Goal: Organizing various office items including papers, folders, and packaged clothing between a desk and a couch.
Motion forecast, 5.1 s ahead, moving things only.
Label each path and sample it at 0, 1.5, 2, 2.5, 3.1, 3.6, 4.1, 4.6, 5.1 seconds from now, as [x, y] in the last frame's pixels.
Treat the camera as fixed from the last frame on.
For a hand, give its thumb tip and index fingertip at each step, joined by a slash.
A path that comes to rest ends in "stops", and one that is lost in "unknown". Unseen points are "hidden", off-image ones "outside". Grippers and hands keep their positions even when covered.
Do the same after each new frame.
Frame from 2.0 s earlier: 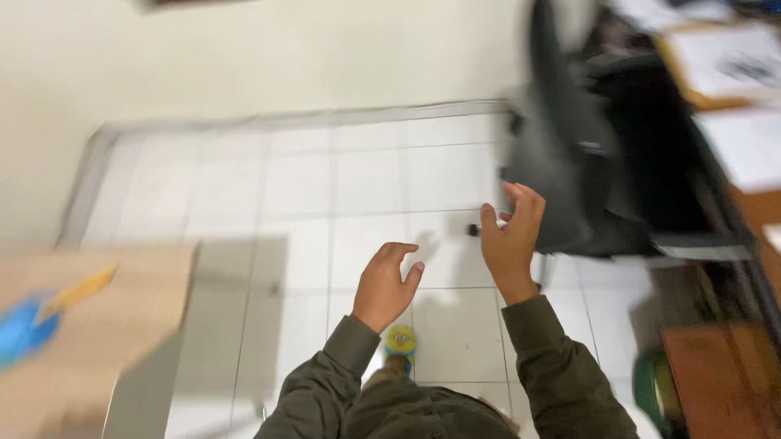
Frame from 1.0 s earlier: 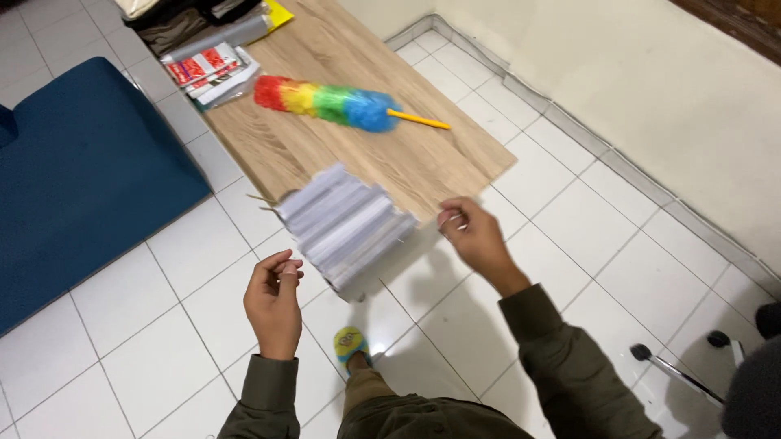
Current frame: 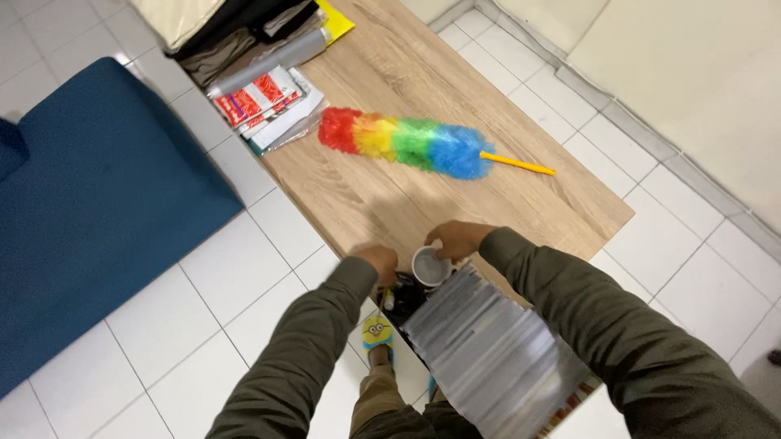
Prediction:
white mug: [431, 266] [481, 194] [488, 197] stops
black mesh pen holder: [400, 293] [414, 210] [412, 212] [414, 211] [443, 195] stops
small spiral notebook: hidden hidden hidden [426, 250] [426, 250] [432, 261] [448, 275] hidden hidden
stack of small white booklets: [454, 317] [454, 317] [415, 283] [462, 338] [454, 332] [451, 330] [442, 331] [446, 336] [425, 321]
left hand: [393, 283]/[382, 276] [402, 208]/[398, 210] [401, 208]/[398, 210] [402, 206]/[398, 210] [429, 192]/[426, 203] [424, 268]/[411, 245] [437, 290]/[424, 295] [441, 301]/[450, 283] [430, 295]/[442, 267]
right hand: [437, 258]/[428, 243] [497, 200]/[508, 186] [435, 224]/[427, 221] [486, 290]/[461, 296] [492, 304]/[463, 299] [487, 297]/[459, 294] [485, 291]/[446, 267] [516, 311]/[506, 312] [517, 317]/[485, 304]

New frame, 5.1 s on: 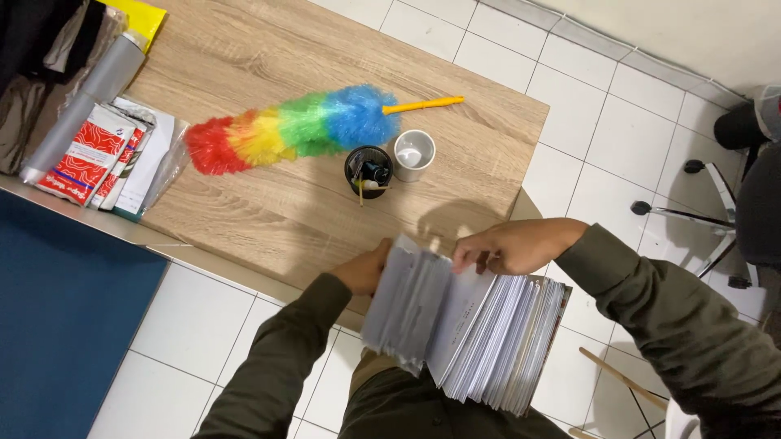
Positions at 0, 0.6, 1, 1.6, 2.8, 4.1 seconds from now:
small spiral notebook: hidden hidden hidden [418, 261] [394, 229] [410, 184]
stack of small white booklets: [405, 305] [423, 307] [424, 302] [446, 283] [394, 258] [370, 221]
left hand: [399, 276]/[400, 240] [396, 286]/[402, 274] [394, 287]/[400, 272] [416, 279]/[418, 260] [383, 362]/[346, 350] [316, 236]/[312, 227]
right hand: [492, 270]/[456, 269] [462, 294]/[412, 239] [459, 279]/[429, 226] [413, 229]/[430, 248] [402, 221]/[401, 233] [420, 187]/[393, 192]

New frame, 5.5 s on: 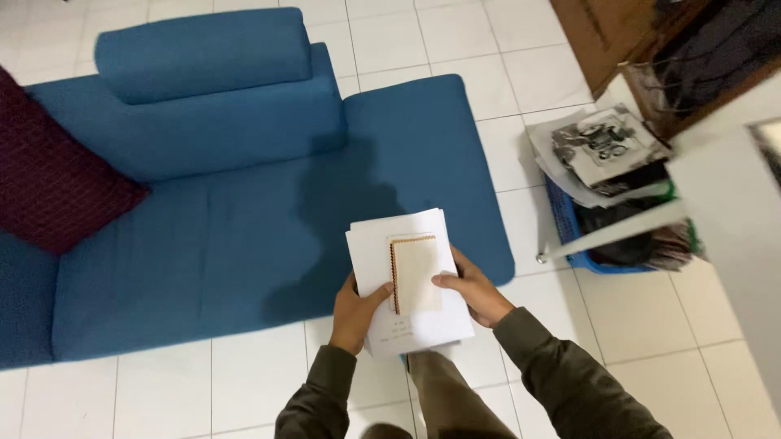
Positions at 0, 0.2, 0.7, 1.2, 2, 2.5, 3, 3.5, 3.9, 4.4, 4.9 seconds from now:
small spiral notebook: [415, 273] [383, 222] [358, 211] [366, 204] stops
stack of small white booklets: [409, 283] [381, 234] [357, 225] [366, 217] stops
left hand: [394, 286]/[373, 267] [363, 227]/[343, 214] [344, 214]/[335, 215] [357, 207]/[359, 200] outside outside outside outside outside outside outside
right hand: [436, 284]/[441, 247] [395, 223]/[400, 206] [365, 209]/[378, 198] [401, 181]/[410, 173] outside outside outside outside outside outside outside

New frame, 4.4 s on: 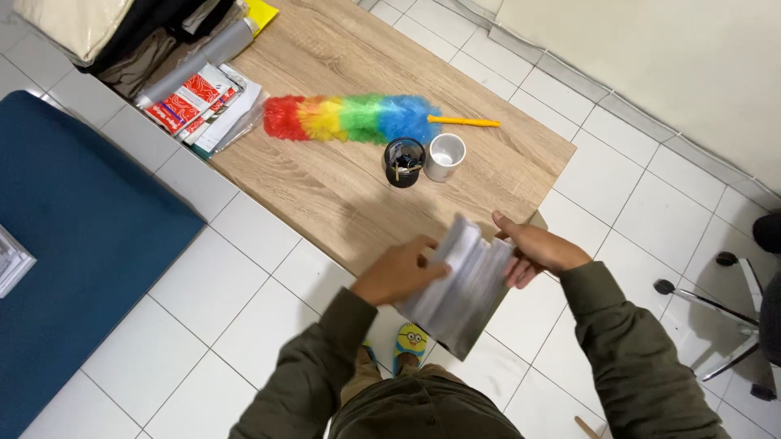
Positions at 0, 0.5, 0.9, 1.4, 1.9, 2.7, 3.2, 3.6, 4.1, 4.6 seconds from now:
stack of large documents with green cover: [461, 283] [494, 306] [470, 304] [441, 288] [440, 236] [430, 249] [440, 250] [436, 254] [364, 243] [29, 390]
left hand: [447, 272]/[434, 246] [462, 281]/[465, 265] [446, 287]/[468, 233] [436, 276]/[448, 220] [402, 254]/[400, 201] [388, 240]/[432, 191] [382, 257]/[422, 184] [392, 249]/[416, 203] [293, 224]/[314, 181] outside/[24, 360]
right hand: [502, 214]/[501, 240] [564, 256]/[550, 262] [463, 366]/[479, 309] [432, 339]/[447, 296] [453, 268]/[455, 234] [400, 299]/[476, 281] [437, 293]/[467, 268] [439, 298]/[467, 267] [419, 236]/[431, 191] [39, 338]/[84, 322]

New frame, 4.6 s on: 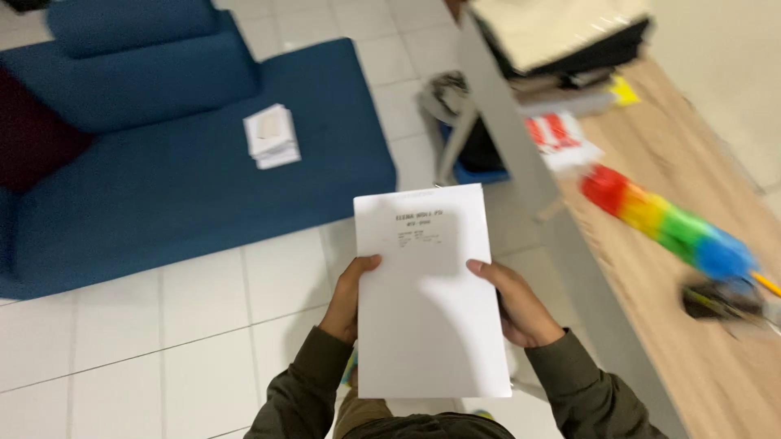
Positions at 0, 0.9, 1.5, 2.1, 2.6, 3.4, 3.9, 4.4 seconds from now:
stack of large documents with green cover: [430, 293] [304, 135] [326, 133] [322, 120] stops
left hand: [377, 255]/[395, 257] [270, 117]/[275, 126] [310, 125]/[312, 135] [296, 123]/[300, 124] [296, 98]/[307, 102] [502, 196]/[512, 202] [532, 147]/[534, 151] [551, 121]/[551, 118]
right hand: [478, 263]/[462, 262] [325, 130]/[342, 138] [336, 128]/[345, 135] [338, 106]/[349, 96] [352, 76]/[363, 70] [567, 228]/[563, 226] [601, 196]/[596, 195] [556, 180]/[552, 185]

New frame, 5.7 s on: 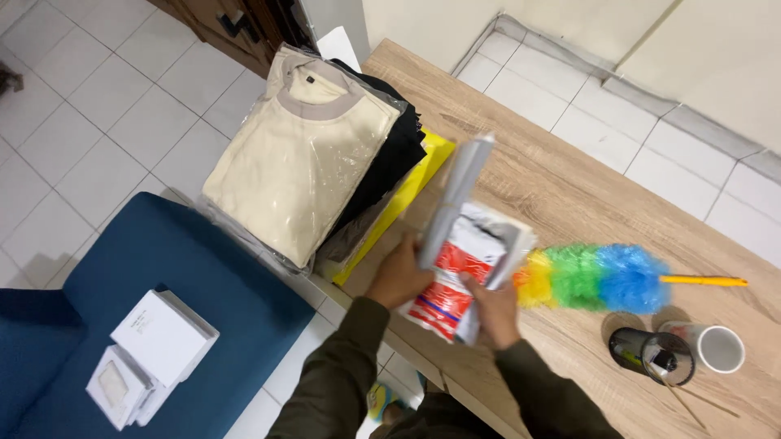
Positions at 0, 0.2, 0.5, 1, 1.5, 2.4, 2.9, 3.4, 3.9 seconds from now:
gray plastic roll: [455, 201] [461, 196] [232, 276] outside outside outside outside stops
bundle of red and white packets and papers: [466, 271] [484, 281] [294, 379] outside outside outside outside stops
left hand: [430, 274]/[417, 244] [441, 290]/[418, 259] [264, 388]/[233, 336] outside outside outside outside outside outside
right hand: [463, 276]/[470, 268] [485, 289]/[494, 264] [342, 353]/[350, 310] outside [81, 438]/[106, 415] [102, 434]/[123, 405] outside/[165, 421] outside outside

